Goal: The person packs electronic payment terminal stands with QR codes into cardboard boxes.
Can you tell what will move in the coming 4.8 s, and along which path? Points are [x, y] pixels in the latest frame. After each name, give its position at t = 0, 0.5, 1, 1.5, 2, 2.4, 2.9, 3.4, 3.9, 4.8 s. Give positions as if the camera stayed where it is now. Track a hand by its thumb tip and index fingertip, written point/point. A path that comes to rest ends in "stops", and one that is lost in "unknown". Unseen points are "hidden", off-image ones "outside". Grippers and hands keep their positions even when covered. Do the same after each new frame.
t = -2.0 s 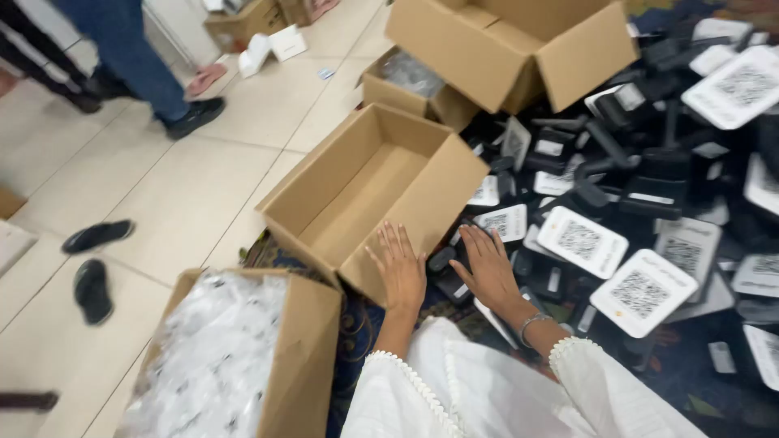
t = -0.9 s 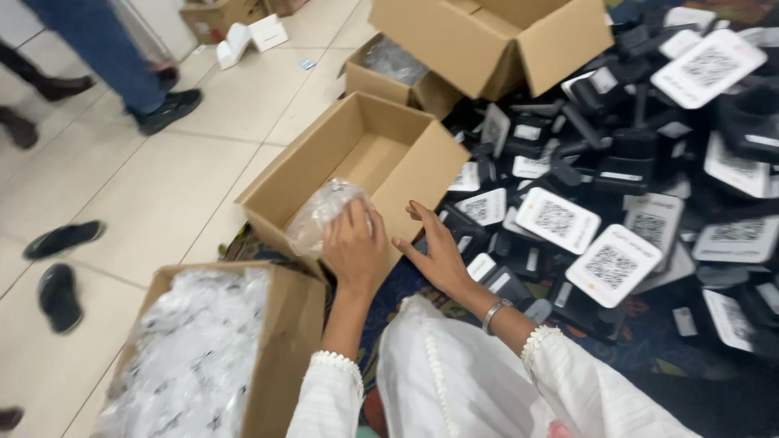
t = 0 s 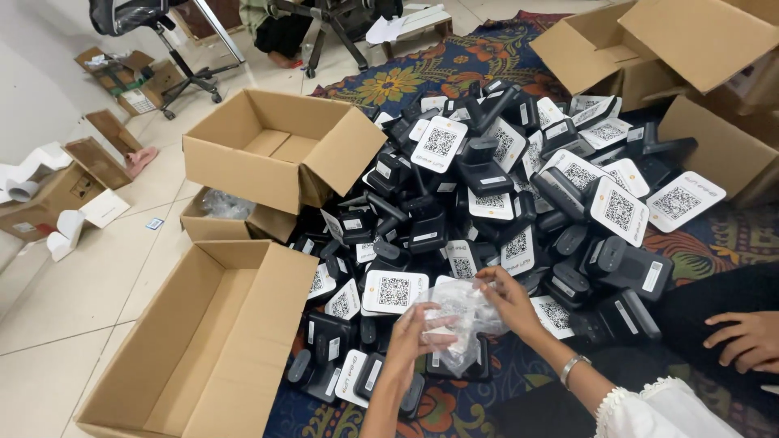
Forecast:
QR code payment terminal stand: [454, 338] [454, 338] [454, 338] [454, 338] [454, 338] [454, 338] [450, 315] [450, 305] [510, 272] [484, 312]
clear plastic bag: [463, 316] [454, 307] [442, 294] [463, 298] [444, 297] [424, 315] [430, 303] [400, 299] [439, 293] [432, 280]
left hand: [417, 304]/[440, 307] [420, 308]/[426, 291] [398, 310]/[406, 292] [407, 324]/[427, 339] [427, 339]/[433, 324] [394, 312]/[393, 301] [406, 296]/[409, 290] [382, 279]/[380, 285] [424, 264]/[423, 263] [490, 277]/[489, 271]
right hand: [481, 287]/[477, 279] [493, 266]/[491, 260] [503, 252]/[494, 253] [489, 246]/[490, 257] [486, 243]/[463, 261] [466, 343]/[471, 348] [450, 339]/[448, 348] [456, 315]/[453, 320] [535, 285]/[520, 283] [492, 310]/[491, 304]

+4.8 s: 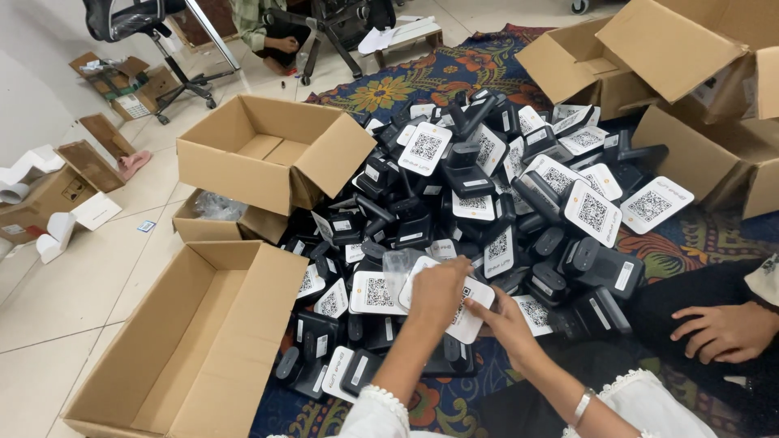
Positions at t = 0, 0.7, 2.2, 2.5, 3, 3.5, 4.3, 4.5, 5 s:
QR code payment terminal stand: [453, 301] [434, 278] [437, 307] [451, 383] [461, 391] [463, 393] [466, 391] [467, 396] [463, 390]
clear plastic bag: [411, 274] [433, 275] [447, 316] [455, 358] [463, 378] [468, 382] [464, 367] [466, 380] [465, 385]
left hand: [465, 271]/[465, 265] [493, 292]/[484, 257] [482, 323]/[482, 315] [462, 321]/[463, 308] [429, 338]/[445, 331] [438, 358]/[453, 340] [440, 363]/[425, 325] [444, 350]/[452, 349] [450, 354]/[437, 336]
right hand: [469, 303]/[469, 298] [477, 298]/[465, 295] [471, 298]/[459, 301] [456, 322]/[452, 333] [453, 336]/[467, 347] [486, 358]/[465, 345] [482, 362]/[480, 313] [478, 349]/[465, 347] [458, 351]/[456, 350]

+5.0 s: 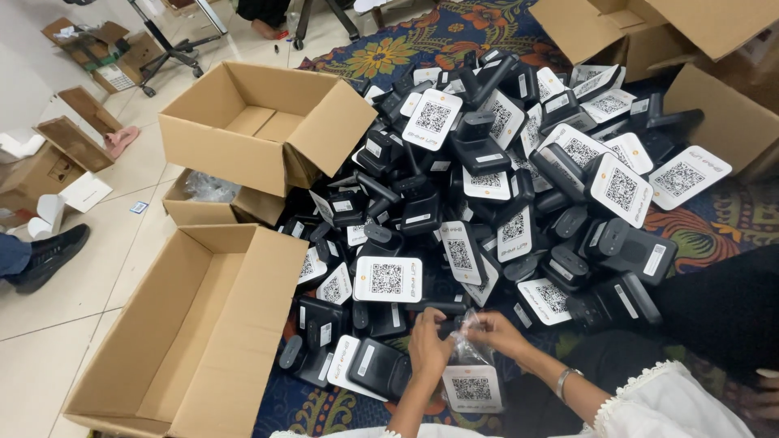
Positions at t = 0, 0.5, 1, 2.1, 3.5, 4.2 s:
long open cardboard box: [189, 331] [189, 331] [189, 331] [189, 331] [186, 369] [160, 366]
QR code payment terminal stand: [471, 387] [472, 381] [444, 305] [449, 268] [290, 322] [155, 396]
clear plastic bag: [470, 369] [471, 369] [446, 308] [443, 268] [284, 324] [150, 399]
left hand: [454, 337]/[441, 319] [480, 368]/[471, 348] [413, 296]/[420, 295] [442, 284]/[428, 271] [267, 387]/[247, 378] [183, 407]/[140, 414]
right hand: [463, 334]/[460, 333] [469, 335]/[469, 334] [493, 270]/[467, 283] [459, 272]/[465, 245] [304, 341]/[307, 293] [174, 404]/[154, 370]

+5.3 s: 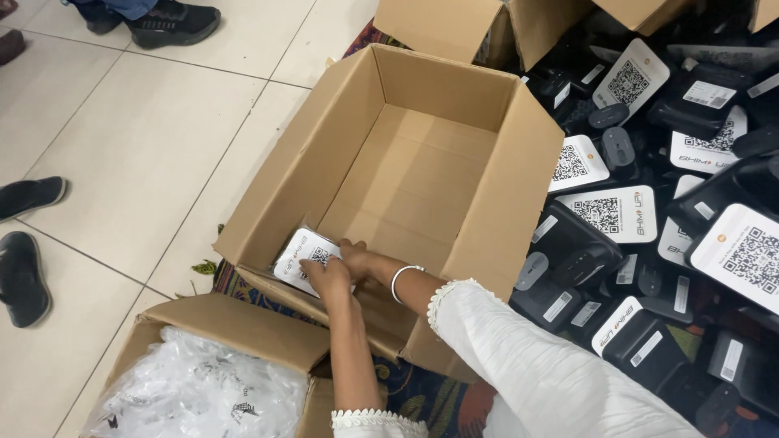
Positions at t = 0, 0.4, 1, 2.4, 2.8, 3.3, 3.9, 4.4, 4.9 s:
clear plastic bag: [306, 259] [304, 258] [317, 271] stops
clear plastic bag: hidden hidden hidden outside outside outside outside outside [754, 308]
left hand: [333, 259]/[302, 262] [318, 234]/[297, 228] [199, 394]/[205, 366] outside outside outside outside outside outside
right hand: [334, 253]/[345, 246] [341, 283]/[338, 241] outside/[250, 409] outside outside outside outside outside outside

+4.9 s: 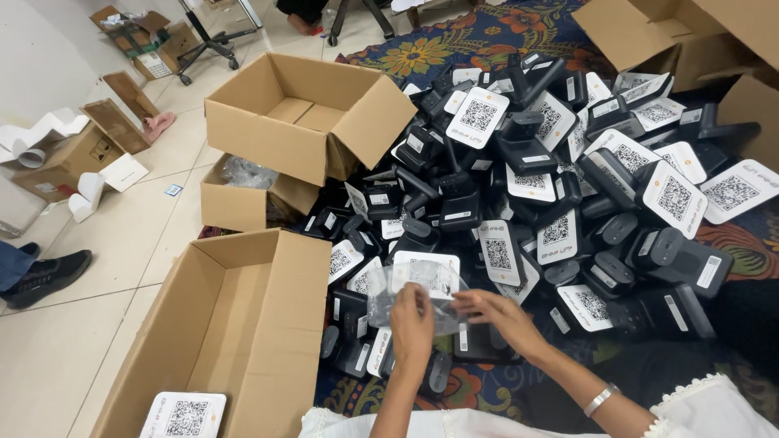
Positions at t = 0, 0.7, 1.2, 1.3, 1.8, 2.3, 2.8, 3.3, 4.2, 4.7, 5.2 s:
QR code payment terminal stand: [483, 342] [491, 335] [531, 308] [540, 284] [499, 296] [492, 289] [472, 310] [498, 374] [504, 367] [497, 368] [496, 368]
clear plastic bag: [414, 301] [409, 311] [425, 308] [426, 307] [450, 295] [454, 286] [486, 311] [497, 357] [495, 335] [492, 344] [492, 351]
left hand: [429, 298]/[424, 297] [403, 303]/[405, 290] [428, 297]/[431, 272] [429, 293]/[435, 267] [443, 272]/[455, 247] [507, 334]/[521, 287] [530, 346]/[551, 295] [483, 331]/[484, 307] [450, 311]/[446, 293] [458, 316]/[462, 310] [477, 323]/[477, 317]
right hand: [481, 292]/[455, 288] [474, 388]/[455, 329] [548, 305]/[549, 262] [567, 286]/[563, 256] [527, 300]/[526, 281] [528, 298]/[519, 292] [502, 310]/[491, 306] [487, 347]/[494, 346] [536, 292]/[522, 275] [515, 317]/[506, 307] [494, 320]/[484, 301]

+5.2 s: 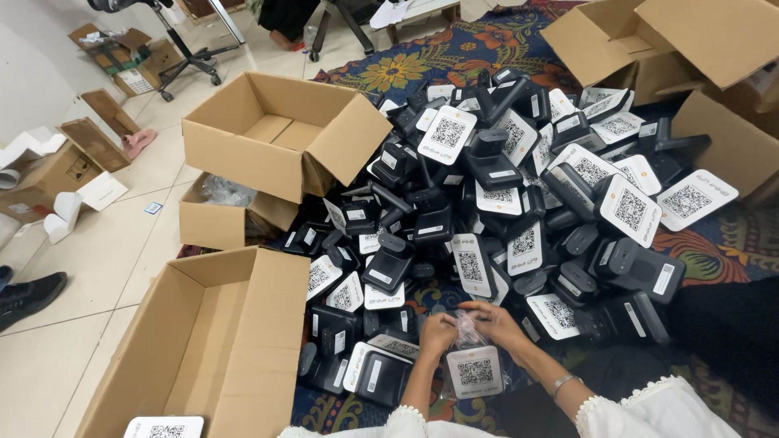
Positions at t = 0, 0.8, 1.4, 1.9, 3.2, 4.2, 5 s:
QR code payment terminal stand: [475, 371] [480, 368] [384, 298] [254, 326] [178, 381] [147, 405] [147, 405]
clear plastic bag: [471, 355] [481, 368] [385, 293] [249, 323] [177, 378] [146, 404] [146, 404]
clear plastic bag: hidden hidden outside outside outside outside [308, 360]
left hand: [457, 328]/[457, 323] [480, 351]/[469, 338] [365, 320]/[357, 310] [257, 348]/[243, 340] [180, 392]/[158, 394] outside [288, 359]/[258, 352]
right hand: [470, 324]/[461, 306] [485, 319]/[477, 334] [386, 316]/[402, 285] [263, 329]/[259, 290] [204, 384]/[197, 363] outside [320, 387]/[322, 350]

